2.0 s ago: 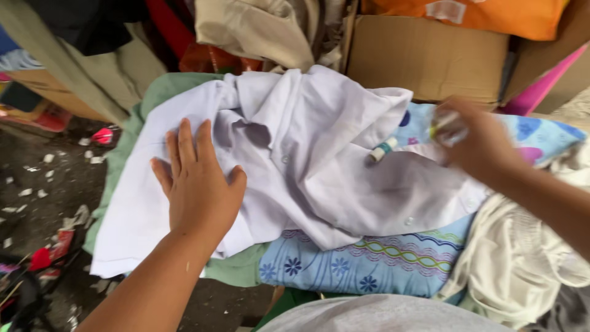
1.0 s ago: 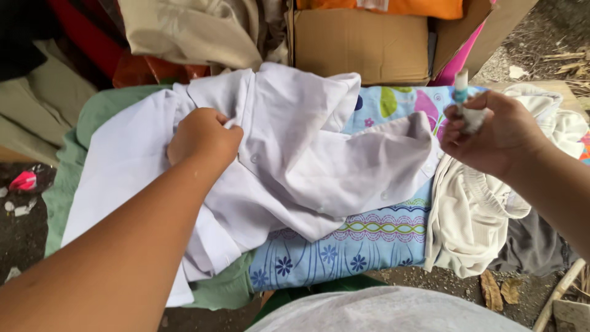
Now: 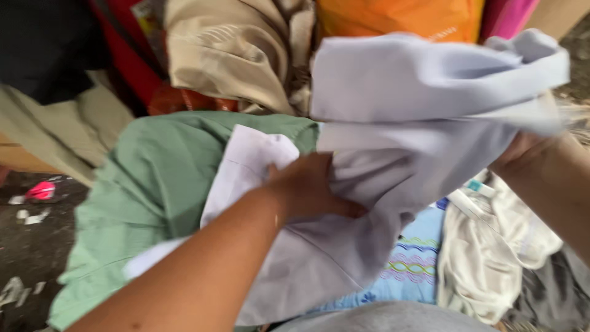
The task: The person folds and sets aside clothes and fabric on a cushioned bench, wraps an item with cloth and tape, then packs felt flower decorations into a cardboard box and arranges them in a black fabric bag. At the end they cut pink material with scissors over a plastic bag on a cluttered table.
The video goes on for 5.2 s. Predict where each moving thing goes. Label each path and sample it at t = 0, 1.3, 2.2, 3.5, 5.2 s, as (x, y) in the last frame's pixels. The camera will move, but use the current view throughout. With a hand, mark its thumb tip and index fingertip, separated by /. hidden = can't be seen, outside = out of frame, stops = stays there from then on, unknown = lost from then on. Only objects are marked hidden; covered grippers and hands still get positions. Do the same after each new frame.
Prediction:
white button-up shirt: (387, 157) (431, 132) (405, 126) (108, 66) outside
green garment: (147, 189) (147, 189) (160, 180) outside (250, 210)
left hand: (356, 219)/(341, 147) (389, 123)/(395, 117) (117, 168)/(111, 138) outside (191, 203)/(195, 187)
right hand: (499, 56)/(457, 62) (444, 131)/(426, 124) (438, 97)/(412, 106) outside/(69, 121) (127, 53)/outside

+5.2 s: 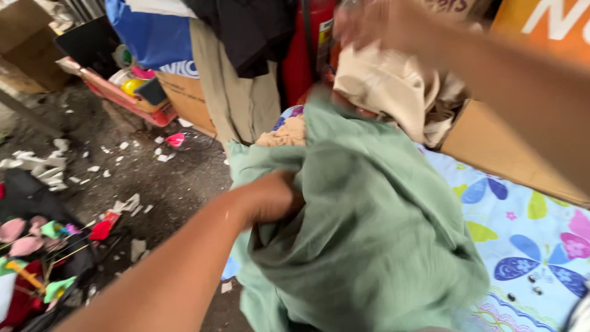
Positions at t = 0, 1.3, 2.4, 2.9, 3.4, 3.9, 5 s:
green garment: (364, 226) (312, 175) (489, 38) outside outside outside outside
left hand: (308, 197)/(310, 185) (231, 124)/(210, 112) (387, 28)/(354, 38) (503, 42)/(459, 43) (505, 115)/(477, 106) (522, 34)/(507, 40) (571, 141)/(565, 97)
right hand: (340, 67)/(328, 6) (396, 192)/(370, 180) (567, 23)/outside outside outside outside outside

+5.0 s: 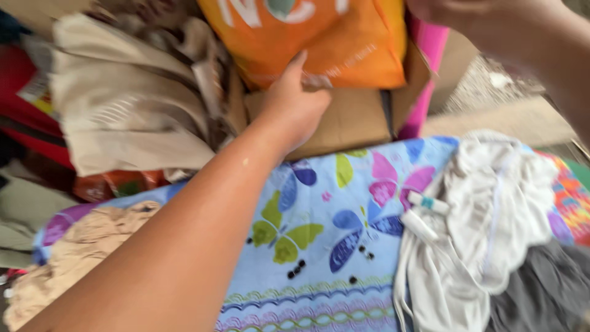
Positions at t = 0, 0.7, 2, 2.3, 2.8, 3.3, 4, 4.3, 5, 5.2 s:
tan strappy top: (74, 258) (74, 258) (179, 255) (140, 248) (156, 241) (58, 218) (201, 259) (146, 270) (113, 289) (113, 289)
teal thread spool: (428, 203) (411, 194) (250, 157) (266, 72) (304, 68) (249, 8) (315, 135) (176, 245) stops
white thread spool: (419, 226) (416, 206) (253, 179) (263, 99) (300, 104) (235, 54) (314, 148) (171, 293) stops
cluster of black buttons: (296, 269) (296, 269) (296, 269) (296, 269) (296, 269) (296, 269) (296, 269) (299, 259) (303, 240) (304, 236)
pair of black buttons: (366, 253) (366, 253) (366, 253) (366, 253) (366, 253) (366, 253) (366, 253) (363, 258) (355, 269) (365, 273)
left hand: (322, 96)/(301, 52) (272, 261)/(282, 237) (177, 192)/(155, 156) (67, 253)/(56, 229) (23, 247)/(31, 244) outside (205, 230)/(198, 216) (158, 225)/(145, 218) (312, 245)/(318, 233) (310, 241)/(315, 239)
right hand: (438, 32)/(430, 24) (412, 211)/(423, 184) (268, 163)/(269, 160) (280, 81)/(284, 78) (294, 77)/(289, 78) (254, 10)/(241, 13) (323, 141)/(328, 132) (228, 204)/(226, 176) (366, 261)/(360, 245) (371, 261)/(364, 251)

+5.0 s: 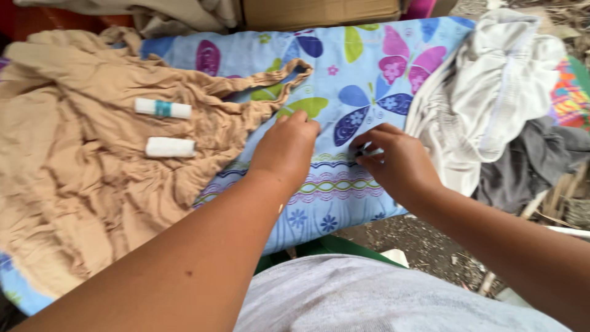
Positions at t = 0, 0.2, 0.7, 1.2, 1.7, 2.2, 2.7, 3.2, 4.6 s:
white drawstring shorts: (489, 97) (489, 97) (489, 97) (489, 97) (489, 97) (483, 91) (349, 95) (319, 111) (232, 62)
dark gray garment: (530, 161) (530, 161) (530, 161) (530, 161) (530, 161) (530, 161) (530, 161) (518, 151) (252, 114)
cluster of black buttons: (300, 132) (300, 133) (154, 134) (146, 142) (138, 150) (130, 158) stops
pair of black buttons: (360, 150) (369, 154) (228, 112) hidden hidden hidden hidden hidden hidden
left hand: (306, 145)/(313, 134) (304, 142)/(309, 141) (178, 132)/(178, 120) (151, 158)/(160, 143) (154, 107)/(168, 89) (256, 132)/(267, 126) (192, 114)/(183, 111) (202, 122)/(197, 92) (226, 44)/(244, 42)
right hand: (360, 161)/(355, 146) (364, 161)/(358, 152) (248, 123)/(245, 110) (365, 161)/(363, 150) (311, 101)/(309, 89) (421, 135)/(447, 110) (354, 87)/(363, 71) (522, 111)/(542, 110) (280, 117)/(291, 46)

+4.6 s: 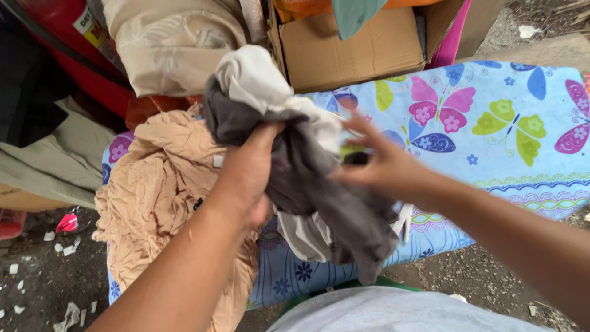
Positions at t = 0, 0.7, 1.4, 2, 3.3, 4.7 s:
white drawstring shorts: (281, 124) (444, 57) outside outside outside hidden
dark gray garment: (309, 175) (517, 62) outside (546, 128) (516, 79) hidden
left hand: (278, 114)/(291, 108) (373, 125)/(357, 106) (357, 131)/(351, 130) (414, 182)/(377, 67) (417, 67)/(420, 8) (355, 7)/(346, 10)
right hand: (325, 168)/(331, 108) outside outside (571, 111)/(588, 65) outside outside

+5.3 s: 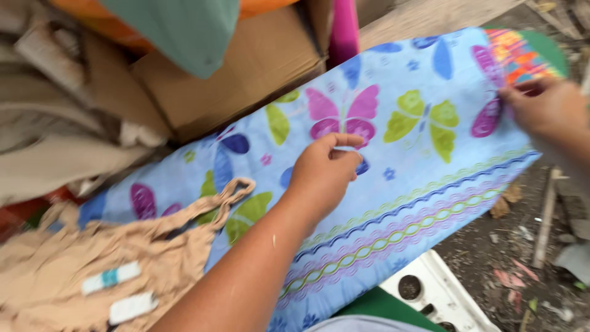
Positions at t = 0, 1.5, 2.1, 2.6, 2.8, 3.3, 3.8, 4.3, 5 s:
tan strappy top: (92, 277) (92, 277) (92, 277) (92, 277) (92, 277) (92, 277) (92, 277) (129, 272) (78, 283)
white thread spool: (133, 308) (168, 279) (169, 289) (181, 272) (178, 276) (189, 265) (109, 280) (109, 281) hidden
sewing needle: hidden hidden hidden (198, 237) (197, 241) (185, 258) hidden hidden hidden
left hand: (356, 157)/(359, 144) (185, 272)/(169, 254) (195, 291)/(168, 262) (181, 285)/(166, 257) (175, 294)/(156, 261) (177, 293)/(145, 253) outside/(109, 316) outside (108, 324)/(103, 302)
right hand: (501, 86)/(514, 90) (210, 217)/(213, 205) (218, 223)/(218, 212) (212, 222)/(208, 213) (212, 226)/(210, 217) (201, 245)/(200, 235) (125, 301)/(102, 264) (265, 193)/(253, 164) outside

